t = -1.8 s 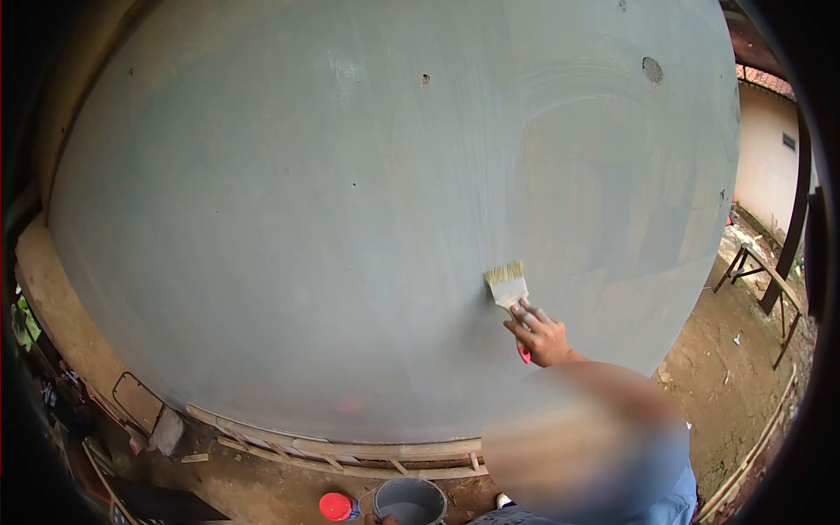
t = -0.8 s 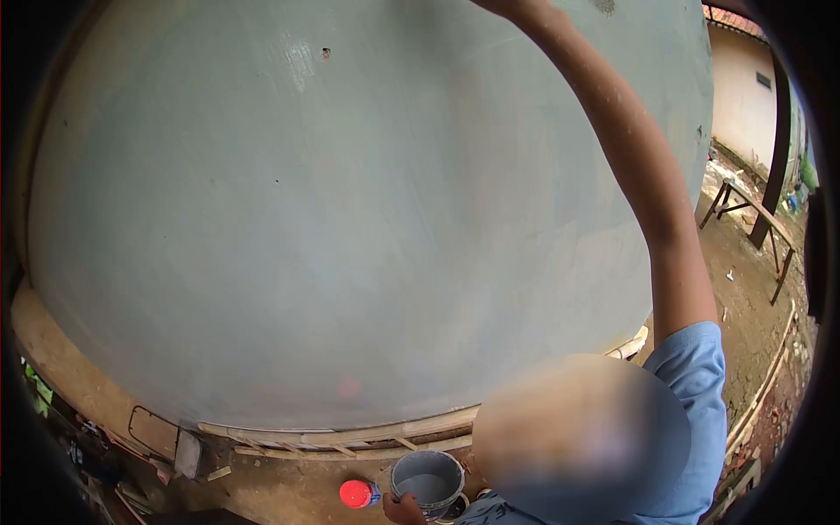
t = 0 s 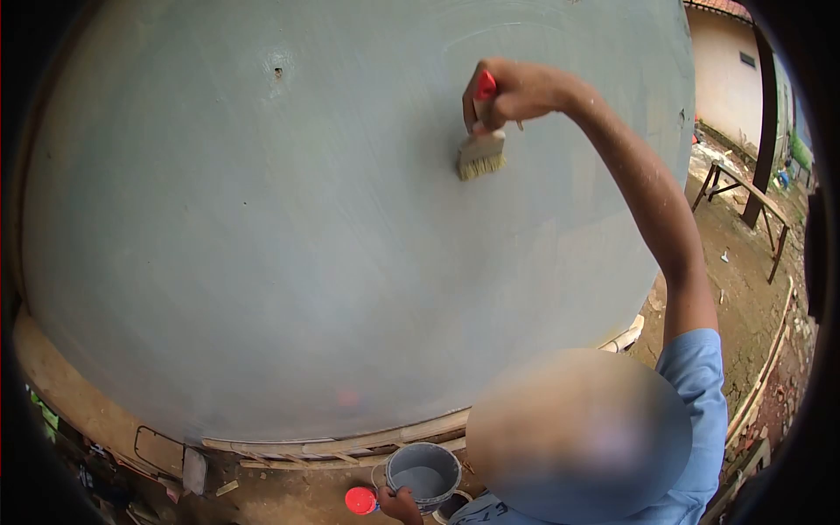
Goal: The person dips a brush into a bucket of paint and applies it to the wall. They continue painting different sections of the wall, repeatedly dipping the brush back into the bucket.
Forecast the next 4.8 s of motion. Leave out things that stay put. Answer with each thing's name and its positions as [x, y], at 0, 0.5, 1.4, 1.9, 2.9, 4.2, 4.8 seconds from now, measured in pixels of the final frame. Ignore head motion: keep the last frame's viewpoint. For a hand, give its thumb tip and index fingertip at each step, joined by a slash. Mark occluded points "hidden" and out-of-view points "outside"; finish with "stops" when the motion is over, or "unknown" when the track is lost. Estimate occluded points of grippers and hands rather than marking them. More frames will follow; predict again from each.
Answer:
paintbrush with red-tipped handle: [483, 138] [484, 17] [542, 187] [552, 244] hidden [594, 32] [606, 220]
bucket of grey paint: [423, 476] [433, 473] [451, 461] [461, 454] [467, 446] [475, 436] [469, 435]
right hand: [489, 126]/[480, 124] [479, 12]/[465, 5] unknown

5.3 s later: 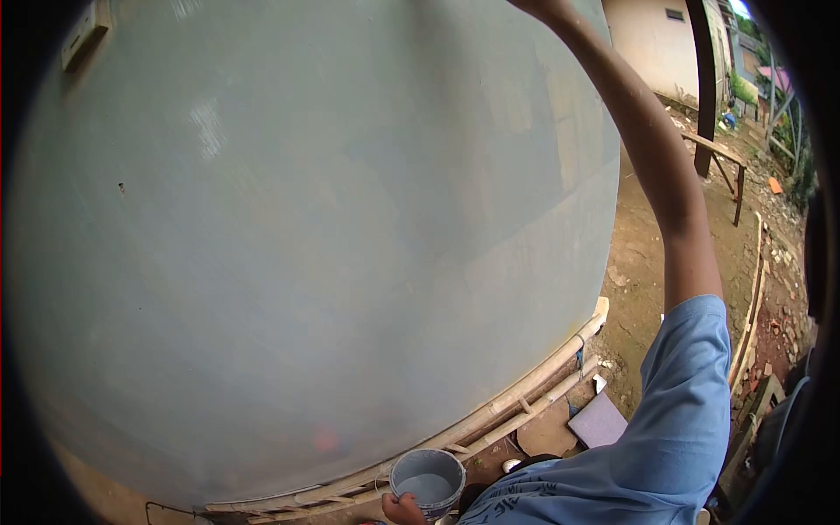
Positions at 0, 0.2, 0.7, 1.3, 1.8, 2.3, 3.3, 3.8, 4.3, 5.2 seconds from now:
paintbrush with red-tipped handle: [524, 210] [528, 199] [569, 414] [466, 446] [246, 357] hidden hidden [432, 439] [405, 501] [400, 523]
bucket of grey paint: [423, 482] [423, 484] [427, 476] outside outside outside hidden outside outside outside

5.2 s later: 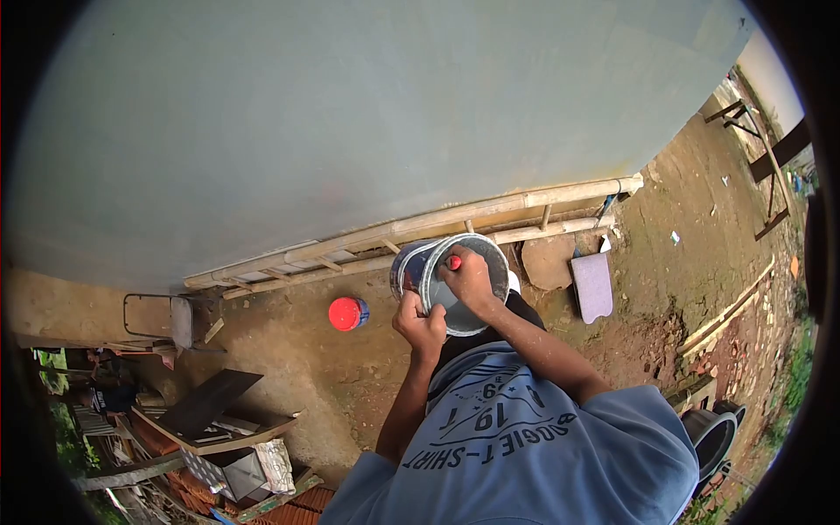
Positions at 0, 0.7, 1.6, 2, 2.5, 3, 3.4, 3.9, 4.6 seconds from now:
paintbrush with red-tipped handle: [454, 264] [465, 268] [543, 127] [576, 11] [526, 177] [557, 53] [562, 33] [531, 173] outside
bucket of grey paint: [449, 281] [423, 300] [389, 327] [388, 324] [393, 303] [408, 275] [417, 270] [406, 274] [423, 270]
left hand: [434, 305]/[418, 313] [399, 322]/[385, 332] [372, 352]/[362, 361] [371, 348]/[361, 357] [374, 328]/[363, 337] [387, 300]/[375, 308] [394, 296]/[381, 303] [384, 300]/[368, 306] [400, 297]/[386, 304]
right hand: [443, 268]/[449, 260] [487, 265]/[487, 260] [557, 120]/[551, 118] [604, 25]/[592, 16] [538, 172]/[534, 168] [576, 61]/[569, 56] [580, 65]/[576, 57] [537, 177]/[536, 174] [614, 13]/[608, 5]

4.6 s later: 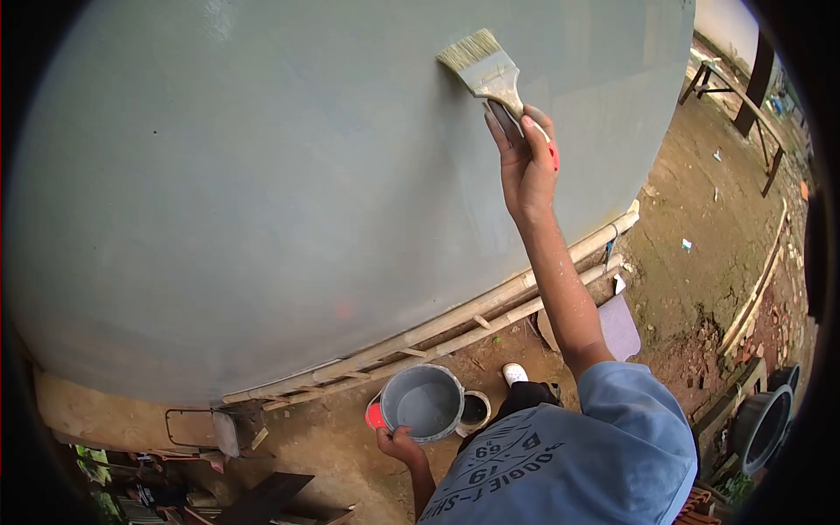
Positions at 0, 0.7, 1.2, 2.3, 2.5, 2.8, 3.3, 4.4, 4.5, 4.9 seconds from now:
paintbrush with red-tipped handle: [497, 85] [490, 240] [433, 87] [419, 116] [464, 183] [497, 300] [488, 197] [500, 141] [505, 190] [521, 270]
bucket of grey paint: [421, 403] [357, 446] [372, 417] [365, 400] [365, 402] [360, 419] [358, 422] [364, 417] [362, 416] [354, 419]
left hand: [406, 429]/[394, 437] [342, 461]/[331, 468] [355, 440]/[344, 448] [344, 419]/[333, 423] [345, 422]/[333, 427] [339, 439]/[325, 444] [338, 444]/[327, 450] [343, 439]/[333, 445] [343, 440]/[334, 445] [334, 440]/[325, 445]
right hand: [532, 119]/[524, 107] [498, 236]/[498, 232] [469, 126]/[463, 111] [460, 161]/[451, 139] [490, 214]/[486, 201] [502, 297]/[501, 294] [516, 228]/[510, 214] [527, 178]/[520, 162] [524, 216]/[521, 203] [527, 272]/[528, 267]

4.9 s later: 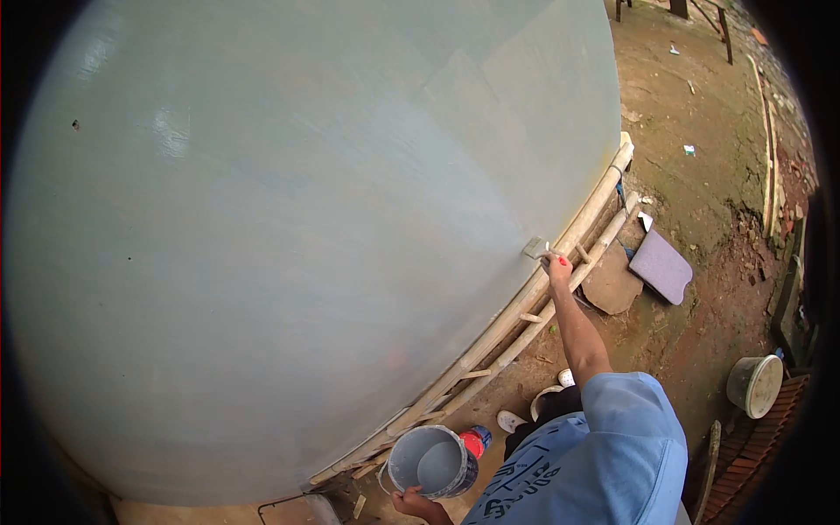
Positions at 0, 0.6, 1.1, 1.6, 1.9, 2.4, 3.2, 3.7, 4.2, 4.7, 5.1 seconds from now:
paintbrush with red-tipped handle: [542, 252] [484, 119] [540, 230] [593, 314] [585, 325] [528, 267] [523, 285] [474, 225] [331, 112] [514, 267] [536, 285]
bucket of grey paint: [430, 463] [439, 449] [437, 459] [442, 458] [445, 456] [448, 475] [447, 478] [446, 475] [447, 466] [446, 483] [445, 489]
left hand: [416, 490]/[409, 498] [424, 476]/[420, 484] [417, 487]/[420, 487] [431, 485]/[421, 495] [436, 483]/[425, 493] [439, 501]/[428, 511] [442, 505]/[432, 517] [440, 500]/[430, 510] [439, 493]/[430, 503] [442, 510]/[434, 521] [440, 514]/outside
right hand: [548, 251]/[548, 246] [514, 122]/[502, 111] [555, 235]/[552, 229] [605, 307]/[600, 309] [593, 335]/[589, 334] [534, 274]/[538, 276] [530, 289]/[531, 293] [483, 232]/[484, 238] [334, 118]/[335, 116] [520, 275]/[523, 285] [539, 291]/[541, 299]

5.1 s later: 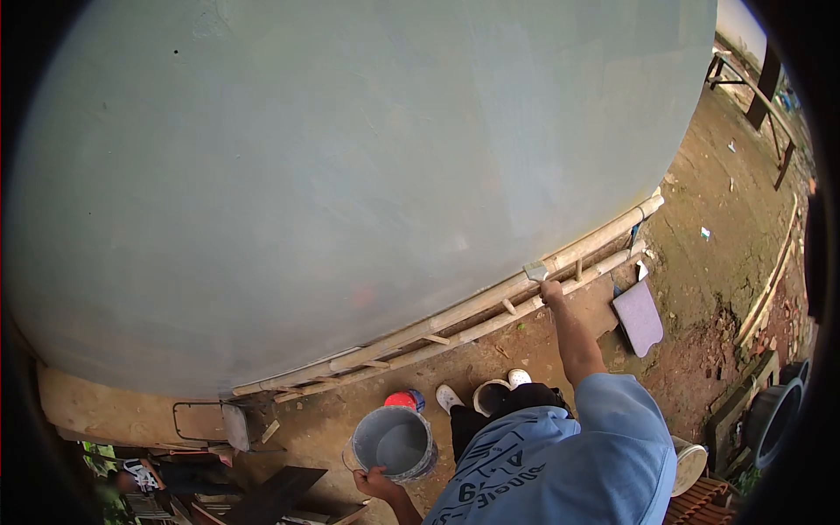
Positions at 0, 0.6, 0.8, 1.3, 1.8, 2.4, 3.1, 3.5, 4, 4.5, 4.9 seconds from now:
paintbrush with red-tipped handle: [539, 276] [528, 208] [524, 135] [515, 219] [519, 242] [477, 101] [509, 238] [469, 64] [510, 264] [495, 221] [442, 104]
bucket of grey paint: [392, 444] [400, 429] [402, 419] [403, 431] [393, 441] [398, 417] [390, 427] [402, 404] [393, 419] [395, 414] [396, 411]
left hand: [379, 470]/[368, 480] [384, 455]/[373, 464] [385, 447]/[374, 455] [387, 457]/[375, 465] [379, 466]/[368, 475] [379, 443]/[367, 451] [374, 453]/[362, 460] [382, 430]/[370, 438] [377, 444]/[366, 453] stops
right hand: [541, 282]/[538, 290] [533, 215]/[527, 226] [537, 153]/[523, 165] [521, 229]/[519, 244] [520, 244]/[518, 261] [494, 132]/[491, 159] [512, 240]/[512, 258] [496, 99]/[491, 144] [513, 271]/[515, 278] [501, 225]/[501, 246] [461, 138]/[465, 168]

